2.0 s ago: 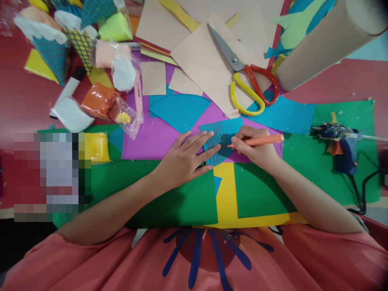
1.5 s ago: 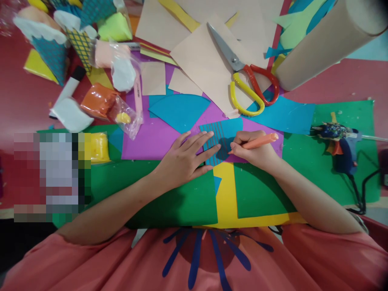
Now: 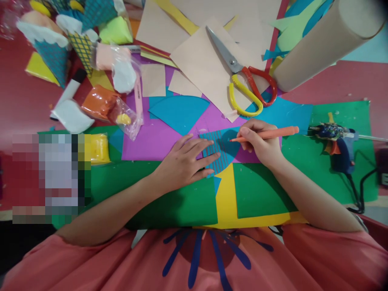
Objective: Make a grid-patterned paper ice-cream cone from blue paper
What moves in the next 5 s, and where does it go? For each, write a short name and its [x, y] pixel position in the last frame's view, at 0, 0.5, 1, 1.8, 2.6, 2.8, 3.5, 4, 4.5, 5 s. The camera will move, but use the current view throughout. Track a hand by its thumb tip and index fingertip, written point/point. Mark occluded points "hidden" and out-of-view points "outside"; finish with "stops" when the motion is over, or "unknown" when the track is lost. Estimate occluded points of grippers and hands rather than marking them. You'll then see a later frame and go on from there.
orange marker pen: [265, 135] [256, 137] [255, 138] [255, 138] [255, 138] [256, 139] [254, 139] [258, 137] [253, 140] [254, 142]
right hand: [237, 128]/[241, 140] [234, 131]/[233, 137] [232, 131]/[232, 137] [233, 132]/[233, 140] [233, 133]/[233, 141] [235, 136]/[235, 144] [231, 133]/[234, 142] [235, 136]/[236, 145] [229, 134]/[232, 143] [230, 138]/[235, 148]

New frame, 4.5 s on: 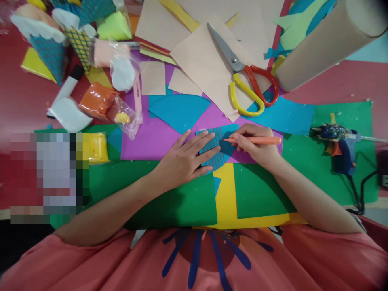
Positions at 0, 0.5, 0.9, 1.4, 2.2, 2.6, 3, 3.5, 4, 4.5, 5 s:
orange marker pen: [254, 141] [255, 142] [258, 141] [255, 143] [256, 144] [256, 144] [255, 146] [255, 145] [263, 136] [258, 136] [256, 137]
striped blue paper sector: [215, 146] [215, 146] [215, 145] [214, 144] [215, 144] [215, 144] [215, 144] [215, 144] [215, 155] stops
right hand: [230, 134]/[233, 144] [231, 138]/[236, 149] [234, 135]/[236, 146] [231, 138]/[233, 147] [233, 143]/[238, 153] [233, 142]/[236, 152] [231, 147]/[243, 156] [233, 146]/[240, 156] [241, 128]/[240, 139] [235, 129]/[235, 139] [234, 131]/[234, 139]

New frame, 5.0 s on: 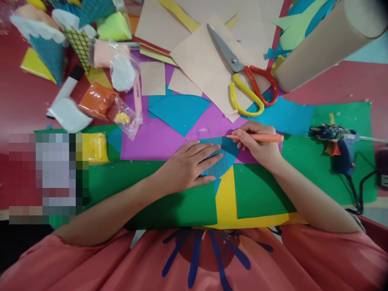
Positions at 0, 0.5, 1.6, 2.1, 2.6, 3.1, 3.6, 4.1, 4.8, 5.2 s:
orange marker pen: [256, 137] [256, 138] [257, 139] [258, 138] [257, 140] [259, 139] [256, 141] [257, 142] [256, 143] [256, 146]
striped blue paper sector: [214, 157] [214, 157] [214, 157] [215, 152] [215, 152] [214, 147] stops
left hand: [215, 177]/[221, 156] [216, 177]/[222, 156] [215, 176]/[221, 156] [213, 173]/[221, 153] [213, 173]/[221, 152] [213, 169]/[220, 147] stops
right hand: [234, 131]/[233, 139] [234, 131]/[233, 140] [235, 134]/[238, 145] [236, 132]/[237, 143] [236, 136]/[241, 147] [237, 133]/[238, 145] [234, 136]/[237, 147] [235, 142]/[240, 153] [234, 143]/[242, 154] [232, 147]/[245, 157]

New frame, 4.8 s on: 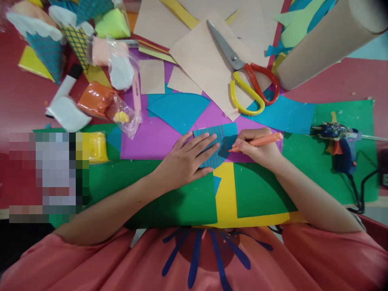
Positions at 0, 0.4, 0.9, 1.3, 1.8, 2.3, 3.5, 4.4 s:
orange marker pen: [256, 142] [257, 145] [258, 141] [262, 135] [257, 136] [257, 136] [260, 135] [265, 135]
striped blue paper sector: [214, 146] [214, 146] [214, 146] [213, 153] [213, 155] [213, 155] [213, 153] [212, 149]
right hand: [235, 142]/[242, 153] [232, 146]/[245, 156] [236, 139]/[240, 149] [240, 127]/[239, 138] [235, 129]/[235, 138] [234, 129]/[235, 139] [239, 128]/[239, 139] [242, 126]/[235, 135]

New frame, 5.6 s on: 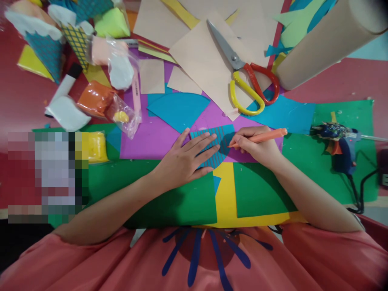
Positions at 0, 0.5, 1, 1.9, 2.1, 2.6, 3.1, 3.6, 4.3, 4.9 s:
striped blue paper sector: [212, 147] [212, 147] [212, 147] [211, 159] [211, 159] [211, 159] [211, 159] [211, 159] [210, 155] [210, 155]
left hand: [212, 167]/[219, 148] [212, 167]/[219, 148] [212, 167]/[219, 149] [216, 179]/[220, 158] [216, 177]/[220, 158] [216, 177]/[220, 158] [216, 177]/[220, 158] [216, 176]/[220, 157] [214, 171]/[218, 151] [214, 171]/[218, 152]
right hand: [233, 137]/[231, 147] [231, 141]/[233, 151] [227, 145]/[237, 154] [235, 133]/[234, 142] [234, 133]/[233, 143] [233, 133]/[232, 144] [234, 134]/[232, 144] [235, 138]/[234, 148] [229, 135]/[232, 145] [231, 137]/[232, 147]

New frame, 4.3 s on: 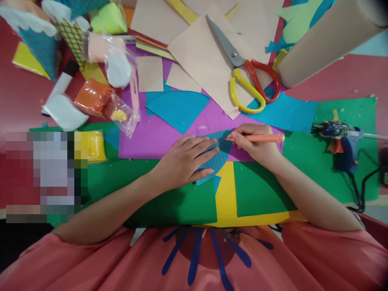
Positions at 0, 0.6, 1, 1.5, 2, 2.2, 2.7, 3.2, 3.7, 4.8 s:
orange marker pen: [256, 138] [258, 138] [257, 139] [256, 140] [263, 134] [263, 135] [257, 136] [258, 137] stops
right hand: [229, 134]/[232, 144] [231, 136]/[232, 146] [229, 139]/[235, 150] [226, 144]/[238, 153] [236, 128]/[236, 139] [234, 128]/[235, 138] [230, 131]/[231, 139] [229, 133]/[232, 144] [230, 133]/[233, 144] [230, 140]/[242, 151]

